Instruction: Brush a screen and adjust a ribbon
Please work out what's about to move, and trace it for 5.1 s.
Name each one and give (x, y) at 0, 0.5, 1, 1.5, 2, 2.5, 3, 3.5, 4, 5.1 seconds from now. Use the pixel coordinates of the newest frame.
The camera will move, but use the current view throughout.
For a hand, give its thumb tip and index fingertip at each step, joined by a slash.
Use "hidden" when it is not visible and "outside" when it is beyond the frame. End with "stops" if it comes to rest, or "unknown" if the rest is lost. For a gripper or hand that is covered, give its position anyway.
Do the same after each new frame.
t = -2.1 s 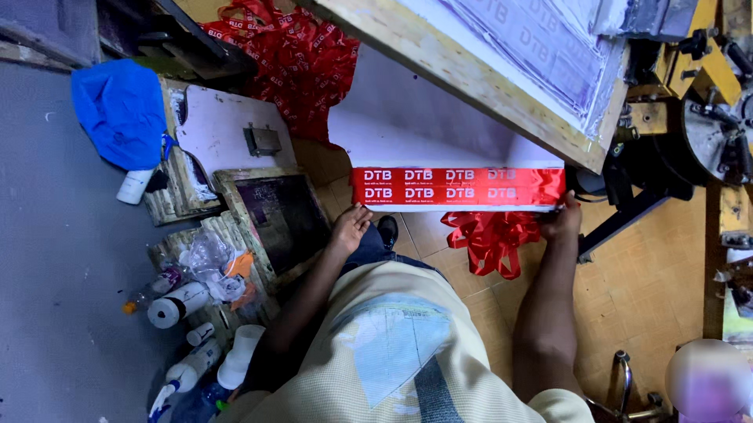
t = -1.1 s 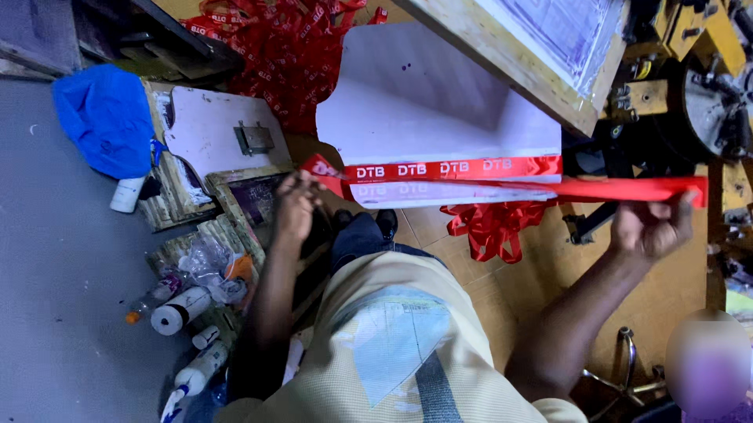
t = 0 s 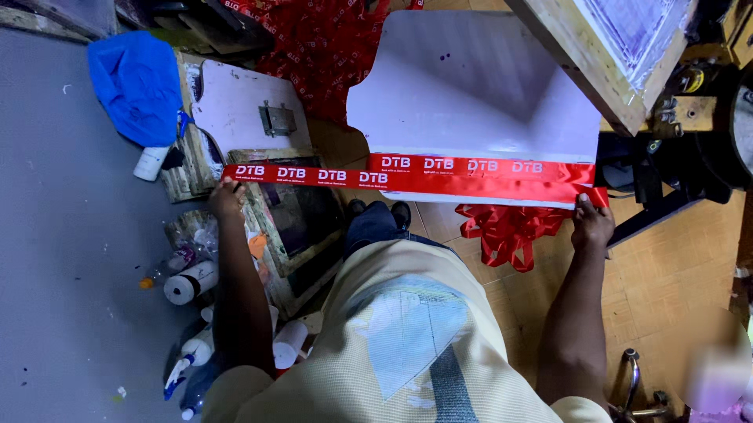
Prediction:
red satin DTB ribbon: (418, 183) (407, 184) (403, 184) (404, 181) (410, 181) (413, 181) (473, 171) (490, 171) (425, 174) (425, 174)
left hand: (227, 177)/(231, 177) (216, 183)/(220, 184) (217, 178)/(212, 182) (217, 178)/(225, 184) (226, 169)/(230, 169) (242, 182)/(238, 181) (412, 199)/(415, 179) (346, 168)/(350, 172) (357, 150)/(371, 165) (356, 147)/(360, 149)
right hand: (583, 193)/(587, 197) (582, 191)/(590, 200) (583, 191)/(591, 199) (586, 190)/(597, 205) (586, 188)/(596, 202) (587, 190)/(602, 206) (423, 208)/(425, 188) (589, 182)/(597, 186) (599, 167)/(583, 168) (651, 209)/(643, 210)

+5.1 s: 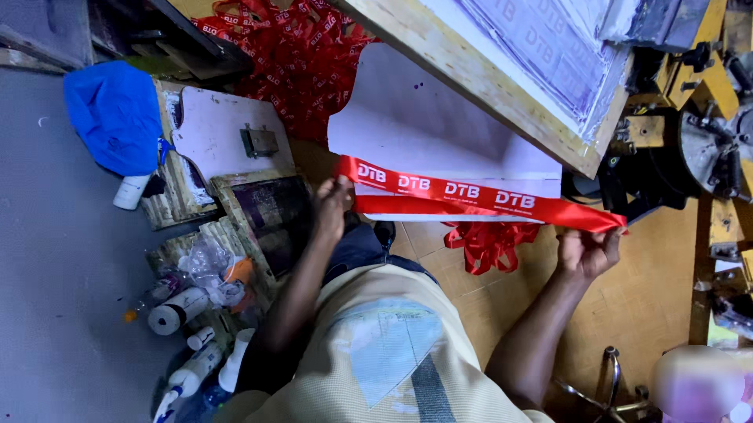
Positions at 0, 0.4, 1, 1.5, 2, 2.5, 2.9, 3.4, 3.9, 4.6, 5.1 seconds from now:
red satin DTB ribbon: (476, 196) (438, 203) (404, 202) (414, 196) (392, 193) (388, 193) (388, 192) (388, 194) (389, 195) (443, 199) (457, 191)
wood-framed printing screen: (524, 49) (524, 49) (524, 49) (524, 49) (524, 49) (524, 49) (524, 49) (524, 49) (524, 49) (524, 49) outside
left hand: (344, 178)/(348, 178) (279, 186)/(281, 186) (239, 180)/(237, 183) (223, 182)/(232, 174) (198, 192)/(205, 189) (200, 194)/(196, 197) (204, 197)/(198, 201) (205, 195)/(202, 198) (204, 192)/(202, 196) (394, 213)/(393, 198) (391, 217)/(391, 218)
right hand: (620, 228)/(613, 229) (603, 224)/(600, 222) (578, 196)/(568, 199) (587, 198)/(593, 207) (557, 195)/(566, 197) (556, 193)/(566, 198) (556, 193)/(568, 195) (557, 196)/(568, 197) (553, 196)/(566, 201) (427, 212)/(431, 204) (499, 186)/(515, 170)

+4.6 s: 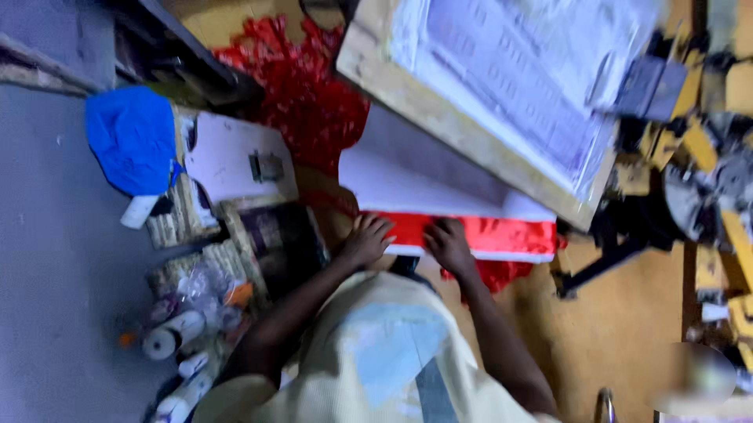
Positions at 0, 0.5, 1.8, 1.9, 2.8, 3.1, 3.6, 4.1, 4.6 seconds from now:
red satin DTB ribbon: (441, 224) (455, 217) hidden hidden hidden hidden hidden hidden hidden
wood-framed printing screen: (500, 76) (522, 46) (460, 176) (453, 185) (432, 183) (421, 183) (432, 183) stops
small gray squeegee: (645, 88) (645, 88) (549, 174) (529, 178) (420, 146) (466, 169) (500, 229) (520, 226) (408, 225)
left hand: (393, 236)/(393, 221) (390, 239)/(390, 240) (321, 240)/(321, 245) (323, 242)/(325, 248) (333, 232)/(335, 245) (330, 229)/(333, 242) stops
right hand: (425, 236)/(429, 228) (495, 215)/(511, 201) (571, 172)/(585, 175) (534, 180)/(552, 178) (429, 147)/(416, 140) (469, 177)/(474, 165) (508, 237)/(517, 230) (526, 232)/(535, 229) (415, 237)/(425, 228)

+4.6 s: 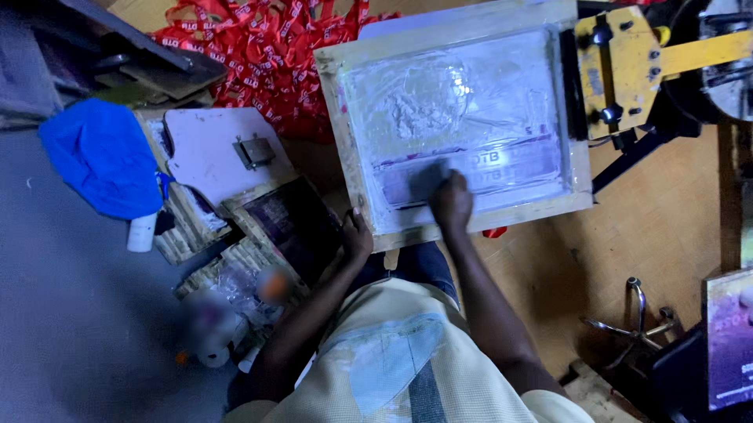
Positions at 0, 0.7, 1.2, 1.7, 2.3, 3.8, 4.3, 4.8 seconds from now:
wood-framed printing screen: (456, 127) (449, 129) (448, 122) (434, 127) (446, 147) (687, 105) outside (728, 91)
small gray squeegee: (433, 179) (527, 157) (508, 161) (379, 185) (490, 146) outside stops
left hand: (356, 207)/(359, 210) (355, 206)/(358, 212) (355, 206)/(357, 213) (355, 206)/(357, 218) (361, 207)/(361, 221) (374, 185)/(391, 189) (403, 216)/(402, 231) (380, 210)/(388, 227)
right hand: (442, 190)/(451, 177) (531, 158)/(542, 158) (516, 167)/(527, 163) (389, 202)/(395, 188) (484, 152)/(496, 144) (538, 243)/(560, 229) (559, 229)/(571, 204) (583, 200)/(597, 182)

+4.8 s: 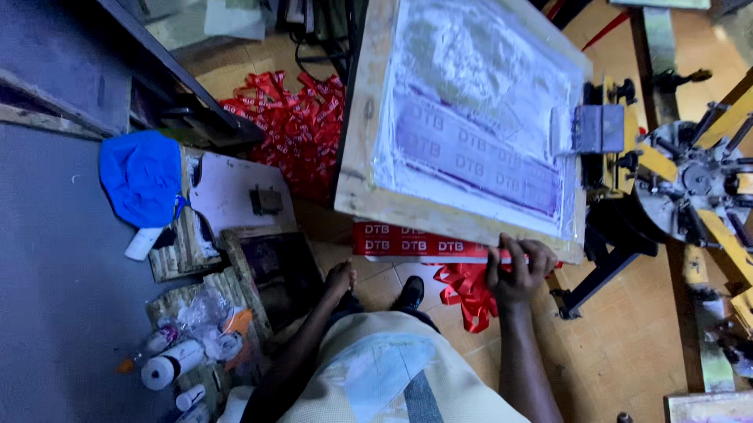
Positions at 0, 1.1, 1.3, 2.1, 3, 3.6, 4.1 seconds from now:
red satin DTB ribbon: (435, 248) (451, 242) (450, 244) (473, 226) (423, 231) (383, 236) (384, 236)
wood-framed printing screen: (471, 123) (527, 130) stops
left hand: (351, 258)/(355, 276) (354, 245)/(358, 255) (358, 250)/(359, 254) (374, 252)/(372, 252) (254, 248)/(251, 247) (223, 250)/(220, 252) (217, 253)/(220, 254)
right hand: (492, 250)/(503, 237) (519, 260)/(533, 259) (535, 254)/(541, 262) (557, 239)/(562, 246) (568, 246)/(573, 255) (536, 251)/(539, 259) (539, 253)/(547, 269)

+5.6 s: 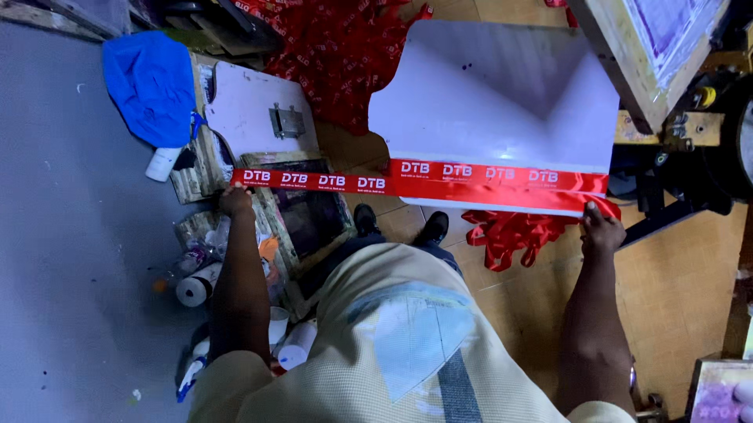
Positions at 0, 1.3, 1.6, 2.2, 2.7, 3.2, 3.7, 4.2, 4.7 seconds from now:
red satin DTB ribbon: (424, 188) (422, 187) (424, 188) (424, 189) (428, 190) (471, 195) (492, 194) stops
left hand: (237, 177)/(236, 177) (256, 184)/(250, 187) (260, 185)/(255, 187) (251, 180)/(254, 180) (261, 176)/(260, 183) (410, 201)/(407, 192) (417, 207)/(420, 189) (379, 171)/(383, 178) (382, 164)/(387, 165)
right hand: (593, 203)/(599, 214) (583, 201)/(589, 220) (611, 216)/(603, 210) (599, 200)/(603, 215) (607, 205)/(620, 221) (424, 210)/(432, 198) (551, 201)/(557, 197) (615, 186)/(594, 201) (628, 184)/(636, 194)

